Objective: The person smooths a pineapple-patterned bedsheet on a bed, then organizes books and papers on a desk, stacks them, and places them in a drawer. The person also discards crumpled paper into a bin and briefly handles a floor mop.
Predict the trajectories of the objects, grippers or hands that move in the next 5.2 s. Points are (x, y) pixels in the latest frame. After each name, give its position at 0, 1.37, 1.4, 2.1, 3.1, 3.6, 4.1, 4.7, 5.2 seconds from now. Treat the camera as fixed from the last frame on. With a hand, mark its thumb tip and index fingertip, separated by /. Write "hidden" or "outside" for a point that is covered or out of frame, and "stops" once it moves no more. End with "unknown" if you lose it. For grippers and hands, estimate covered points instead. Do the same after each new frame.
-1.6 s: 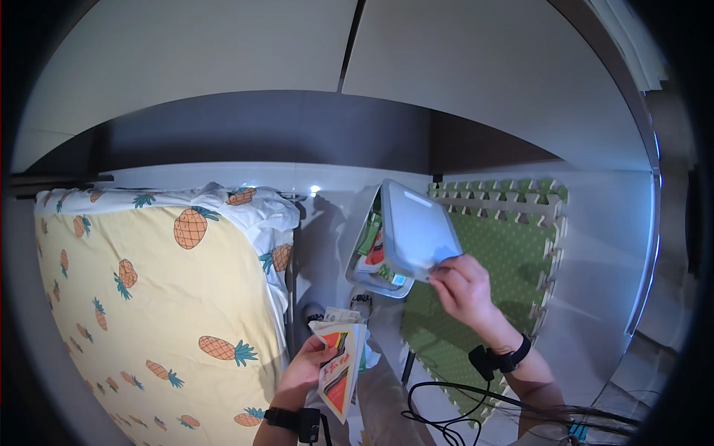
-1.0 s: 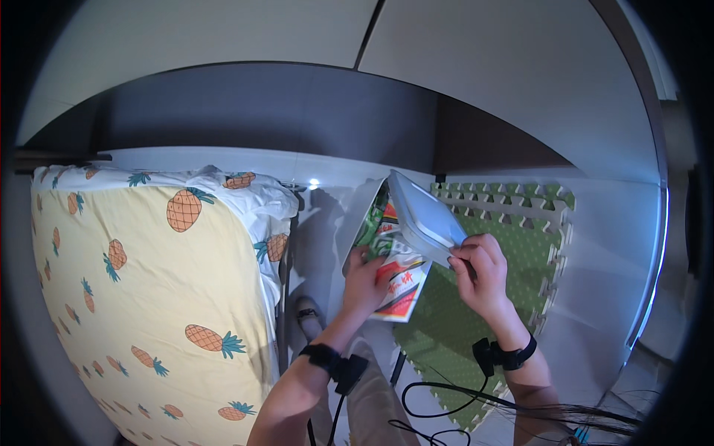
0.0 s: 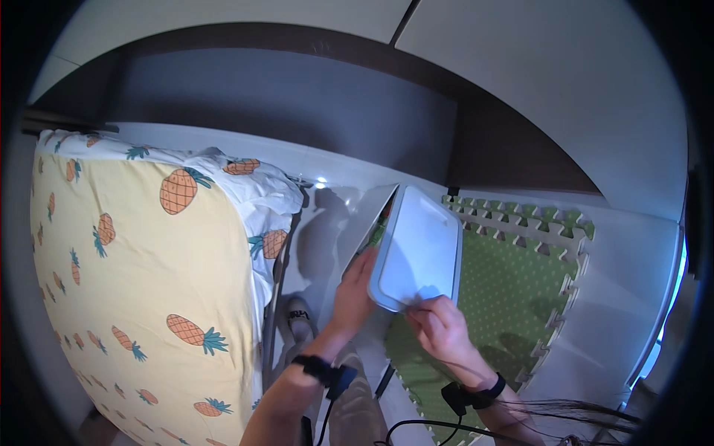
white bin lid with gray rim: (417, 250) (405, 264) stops
left hand: (376, 275)/(374, 251) (339, 339)/(343, 329) (334, 342)/(338, 331) (311, 430)/(319, 420) outside outside outside outside outside
right hand: (414, 318)/(416, 315) (400, 346)/(404, 346) (398, 352)/(402, 353) outside unknown

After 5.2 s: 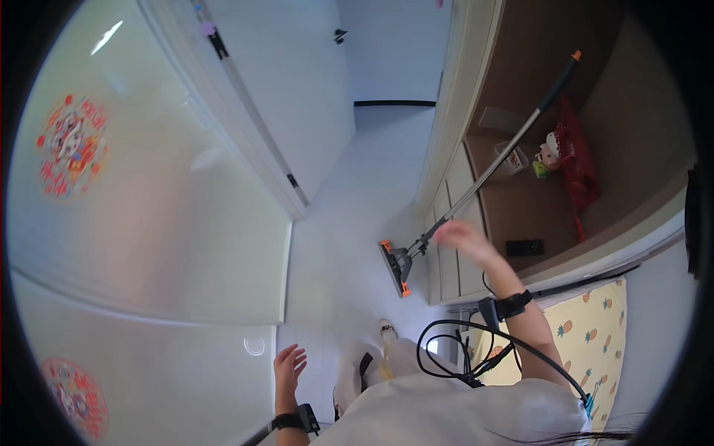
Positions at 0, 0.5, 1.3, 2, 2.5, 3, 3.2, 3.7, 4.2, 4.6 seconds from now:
gray and orange floor mop: (491, 169) (491, 169) (491, 169) (505, 161) (483, 179) (462, 242) (469, 265) (462, 299) (469, 287) (477, 263)
left hand: (294, 352)/(296, 346) (280, 264)/(285, 262) (428, 180)/(435, 179) (531, 160)/(526, 159) (491, 174)/(491, 171) (463, 245)/(461, 235) (465, 275)/(463, 261) (458, 316)/(460, 294) (468, 299)/(466, 280) (481, 271)/(477, 253)
right hand: (441, 238)/(435, 236) (388, 376)/(386, 377) (427, 316)/(425, 316) (423, 328)/(431, 331) (310, 291)/(316, 304) (218, 274)/(220, 285) (181, 228)/(179, 236) (180, 96)/(177, 98) (201, 126)/(192, 114) (197, 133)/(192, 112)

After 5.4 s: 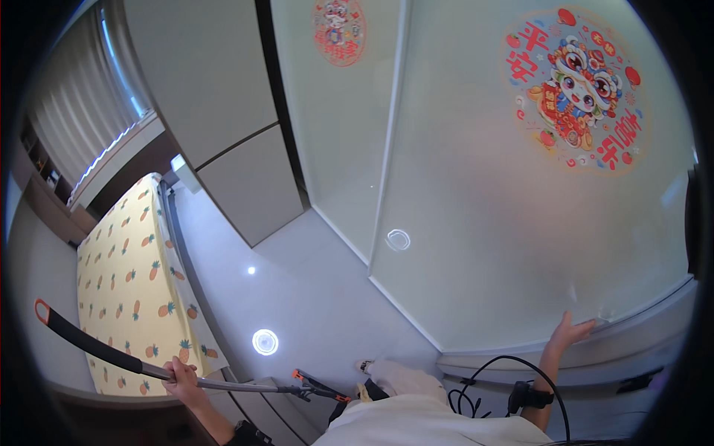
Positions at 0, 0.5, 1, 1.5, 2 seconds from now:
gray and orange floor mop: (195, 381) (208, 361) (205, 363) (208, 353) (212, 390)
frosted sliding door with lion sticker: (513, 212) (513, 212) (505, 210) (492, 204) (459, 177)
left hand: (171, 358)/(179, 373) (189, 335)/(196, 350) (185, 344)/(190, 355) (193, 336)/(196, 346) (193, 381)/(197, 387)
right hand: (571, 314)/(594, 317) (570, 317)/(590, 316) (587, 317)/(595, 320) (579, 317)/(583, 317) (521, 267)/(541, 258)

